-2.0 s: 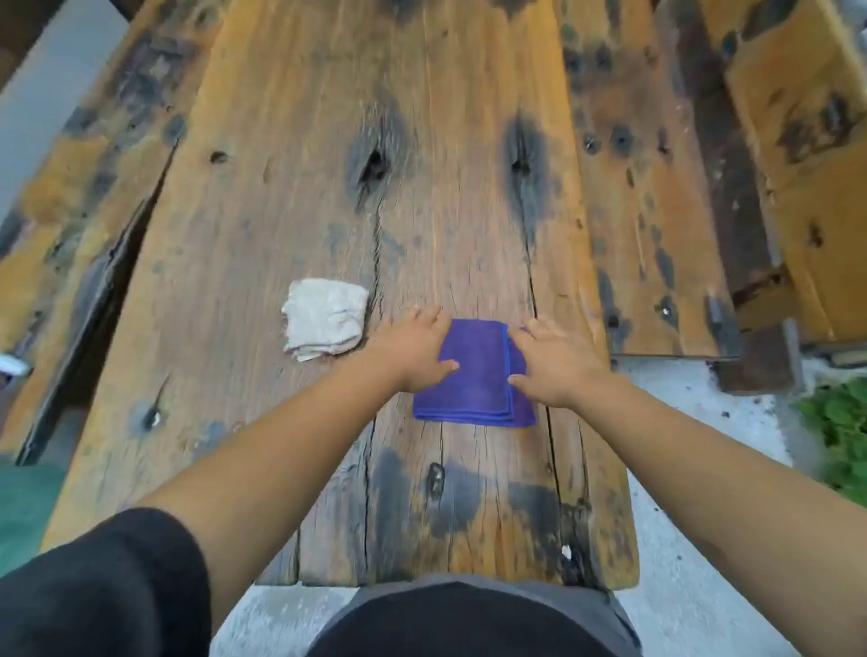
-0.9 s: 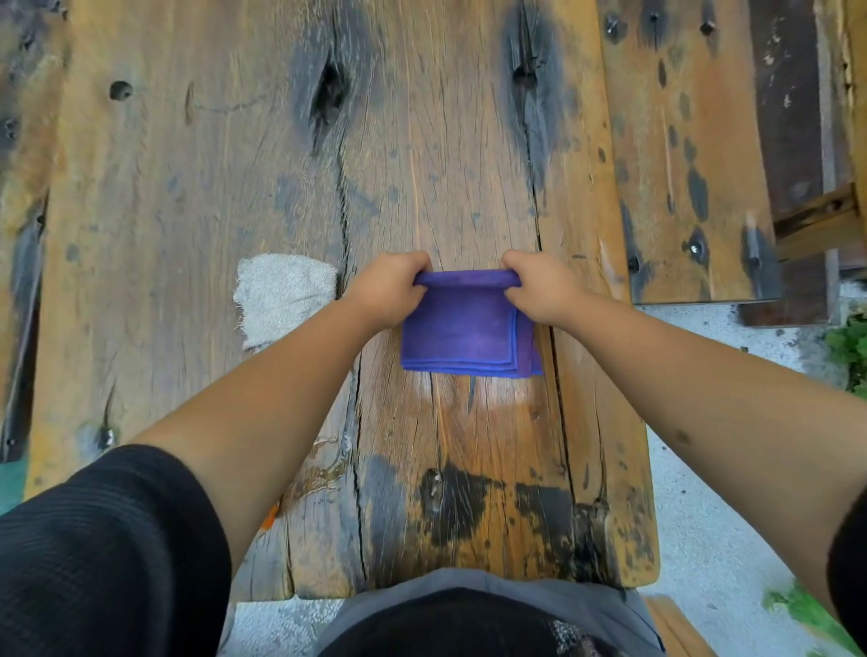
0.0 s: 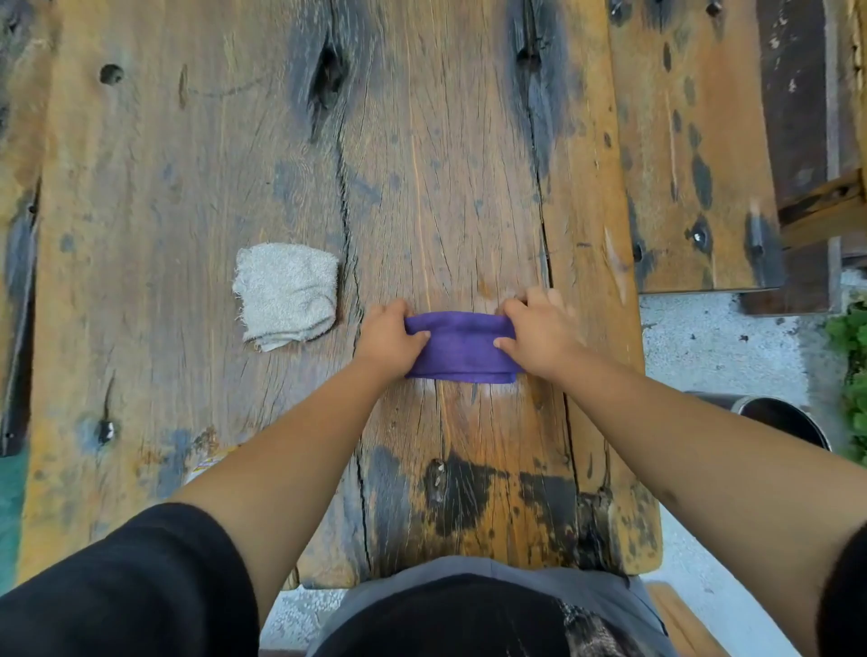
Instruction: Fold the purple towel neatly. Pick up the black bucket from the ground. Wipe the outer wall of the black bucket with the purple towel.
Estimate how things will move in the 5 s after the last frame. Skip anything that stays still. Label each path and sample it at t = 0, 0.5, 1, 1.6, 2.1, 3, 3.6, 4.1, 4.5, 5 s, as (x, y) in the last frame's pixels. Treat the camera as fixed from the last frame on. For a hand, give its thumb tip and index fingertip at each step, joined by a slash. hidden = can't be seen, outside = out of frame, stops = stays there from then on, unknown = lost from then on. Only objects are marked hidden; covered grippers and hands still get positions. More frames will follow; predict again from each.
purple towel: (462, 347) (492, 337) (513, 344) (725, 605) outside outside (866, 482) (857, 448) (782, 392) (775, 443)
black bucket with silver rim: (761, 417) (761, 417) (761, 417) (761, 417) (761, 417) (761, 417) (767, 426) (756, 416) (735, 418) (728, 408)
left hand: (423, 333)/(409, 324) (467, 329)/(460, 308) (477, 316)/(451, 271) (726, 574)/(744, 569) outside outside (781, 468)/(779, 463) (793, 402)/(791, 402) (773, 407)/(781, 400) (760, 389)/(770, 388)
right hand: (496, 338)/(505, 317) (504, 317)/(513, 326) (522, 335)/(525, 316) (749, 617)/(728, 553) outside outside (866, 479)/outside (853, 444)/outside (767, 405)/(790, 385) (762, 455)/(788, 437)

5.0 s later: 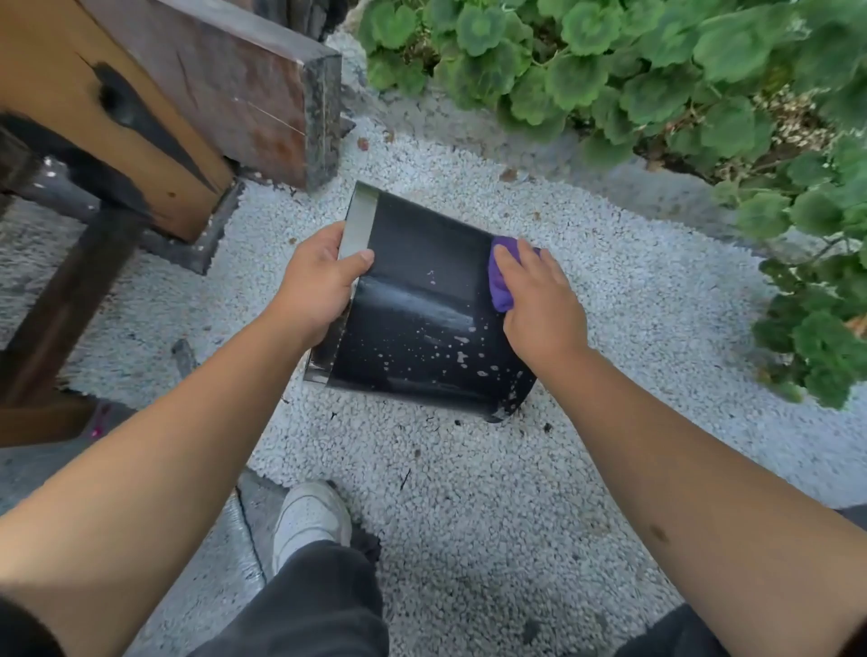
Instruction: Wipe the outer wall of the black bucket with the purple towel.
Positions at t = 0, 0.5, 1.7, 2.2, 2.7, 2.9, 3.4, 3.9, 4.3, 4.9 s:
purple towel: (507, 272) (376, 275) (391, 260) (501, 270) (384, 277) (428, 273) (511, 250) (415, 248) (522, 259) (420, 254)
black bucket with silver rim: (427, 305) (448, 299) (455, 288) (433, 292) (450, 286) (446, 288) (440, 284) (459, 276) (447, 280) (456, 278)
left hand: (366, 259)/(376, 236) (350, 230)/(393, 243) (351, 226)/(388, 226) (347, 244)/(361, 241) (360, 263)/(353, 236) (367, 262)/(359, 232) (378, 306)/(395, 270) (370, 208)/(427, 228) (401, 264)/(431, 248) (394, 260)/(418, 248)
right hand: (523, 306)/(502, 245) (381, 309)/(359, 249) (380, 317)/(371, 234) (505, 308)/(498, 245) (379, 333)/(366, 261) (430, 323)/(421, 253) (521, 283)/(520, 220) (390, 266)/(408, 230) (514, 277)/(510, 253) (400, 271)/(416, 245)

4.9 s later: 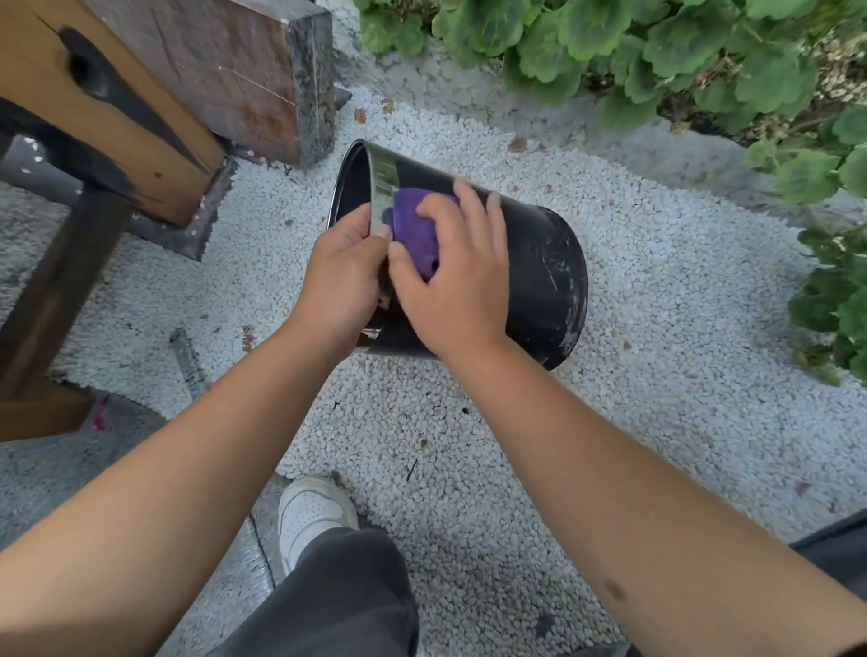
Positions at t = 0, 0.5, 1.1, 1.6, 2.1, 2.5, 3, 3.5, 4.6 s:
purple towel: (419, 230) (543, 236) (491, 204) (611, 222) (440, 223) (471, 216) (438, 207) (526, 230) (540, 212)
black bucket with silver rim: (461, 257) (450, 260) (449, 261) (460, 262) (451, 271) (441, 265) (445, 266) (441, 264) (449, 256)
left hand: (390, 238)/(416, 224) (382, 234)/(419, 213) (383, 235)/(415, 214) (388, 237)/(423, 215) (384, 238)/(414, 220) (362, 243)/(391, 221) (371, 247)/(398, 227) (387, 306)/(383, 250) (376, 237)/(402, 226)
right hand: (396, 250)/(414, 220) (543, 251)/(538, 214) (469, 212)/(492, 179) (609, 212)/(661, 207) (451, 200)/(457, 156) (444, 237)/(450, 212) (414, 221)/(431, 173) (510, 238)/(520, 209) (521, 217)/(526, 193)

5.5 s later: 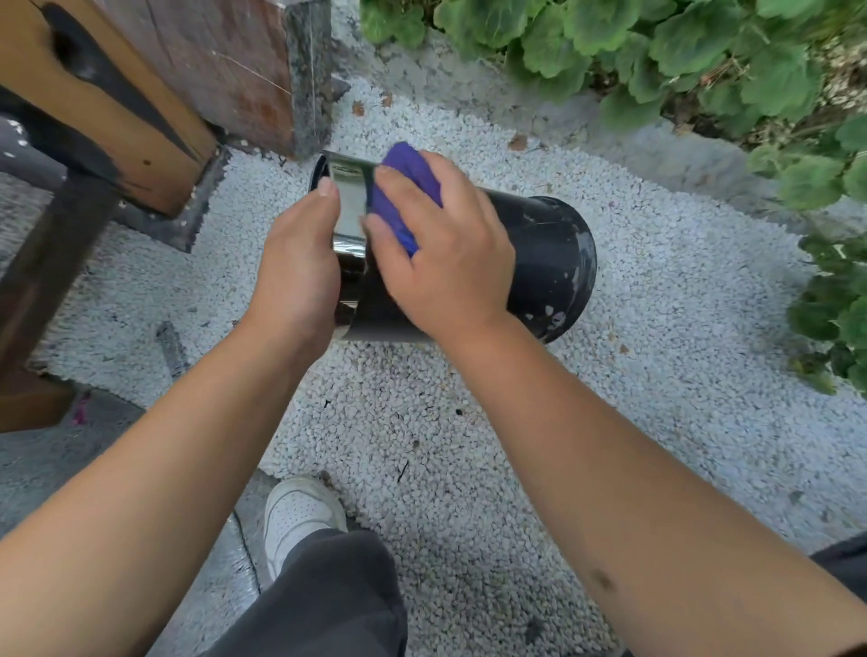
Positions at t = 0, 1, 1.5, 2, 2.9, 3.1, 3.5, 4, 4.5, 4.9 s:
purple towel: (405, 194) (368, 184) (535, 178) (515, 153) (521, 175) (530, 171) (374, 182) (536, 180) (474, 191) (418, 182)
black bucket with silver rim: (458, 253) (445, 248) (413, 245) (399, 249) (409, 251) (412, 247) (427, 236) (415, 231) (413, 234) (422, 234)
left hand: (334, 187)/(381, 230) (315, 199)/(367, 237) (348, 234)/(377, 198) (322, 207)/(364, 186) (335, 243)/(350, 208) (342, 242)/(365, 199) (348, 216)/(373, 182) (342, 208)/(369, 173) stops
right hand: (384, 213)/(393, 178) (344, 210)/(353, 172) (511, 186)/(517, 165) (511, 120)/(518, 97) (508, 189)/(506, 158) (523, 172)/(512, 144) (354, 216)/(359, 168) (521, 197)/(516, 168) (458, 143)/(467, 148) (390, 191)/(416, 138)

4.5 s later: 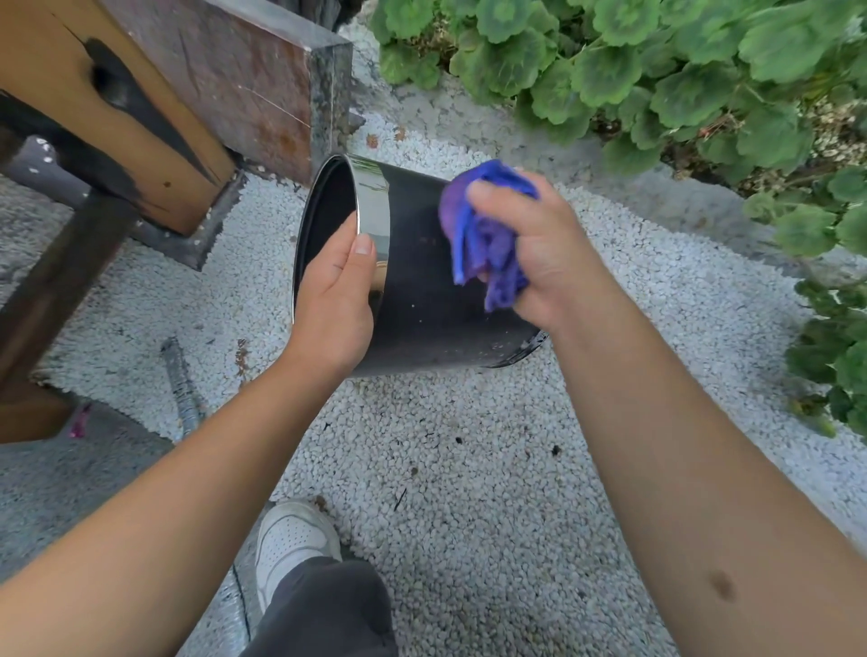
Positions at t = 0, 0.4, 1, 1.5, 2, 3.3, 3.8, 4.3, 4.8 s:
purple towel: (484, 230) (430, 219) (535, 225) (372, 227) (485, 242) (530, 267) (472, 234) (471, 267) (508, 271)
black bucket with silver rim: (423, 267) (431, 268) (422, 266) (434, 273) (409, 297) (430, 277) (410, 294) (414, 299) (419, 298)
left hand: (362, 242)/(387, 212) (359, 241)/(382, 210) (358, 254)/(369, 232) (369, 246)/(401, 237) (340, 262)/(377, 236) (390, 270)/(411, 266) (350, 264)/(380, 275) (339, 250)/(375, 256) (359, 318)/(379, 273)
right hand: (470, 187)/(478, 190) (404, 227)/(431, 179) (528, 230)/(536, 196) (372, 239)/(372, 184) (484, 252)/(483, 215) (528, 278)/(531, 245) (466, 236)/(480, 191) (468, 286)/(464, 249) (511, 281)/(511, 245)

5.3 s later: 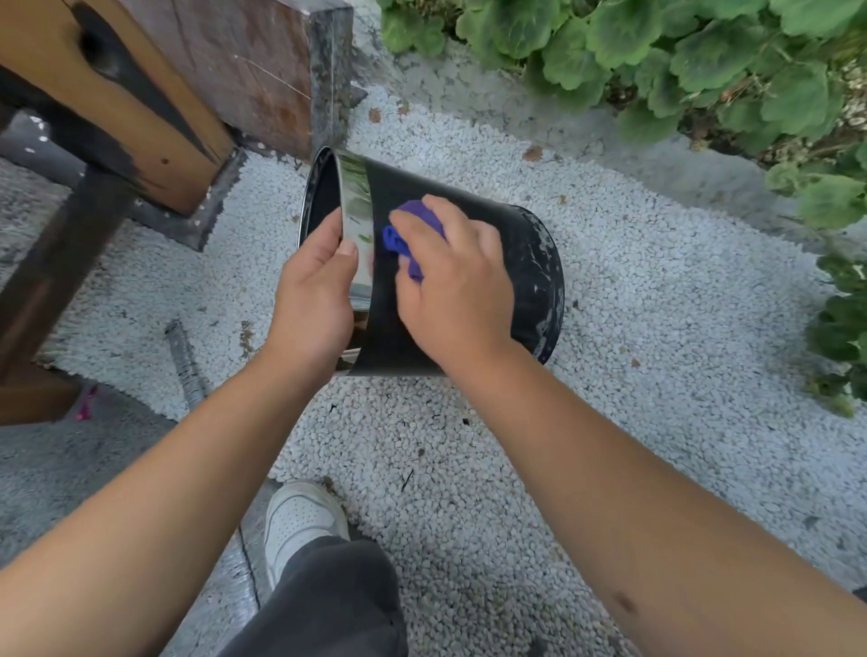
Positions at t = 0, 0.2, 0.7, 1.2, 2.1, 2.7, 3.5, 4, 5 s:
purple towel: (410, 234) (491, 242) (517, 254) (400, 238) (480, 218) (548, 242) (568, 216) (566, 233) (433, 127)
black bucket with silver rim: (433, 267) (420, 267) (424, 280) (438, 262) (421, 256) (433, 246) (434, 251) (429, 236) (439, 229)
left hand: (354, 252)/(383, 212) (347, 252)/(377, 212) (372, 326)/(390, 283) (353, 254)/(390, 228) (347, 238)/(382, 214) (343, 206)/(391, 193) (337, 207)/(344, 233) (371, 203)/(313, 131) (383, 213)/(338, 140)
right hand: (411, 260)/(400, 219) (490, 262)/(483, 225) (519, 263)/(516, 228) (405, 267)/(394, 220) (472, 219)/(478, 174) (541, 256)/(542, 221) (557, 221)/(571, 187) (556, 234)/(558, 203) (426, 156)/(409, 94)

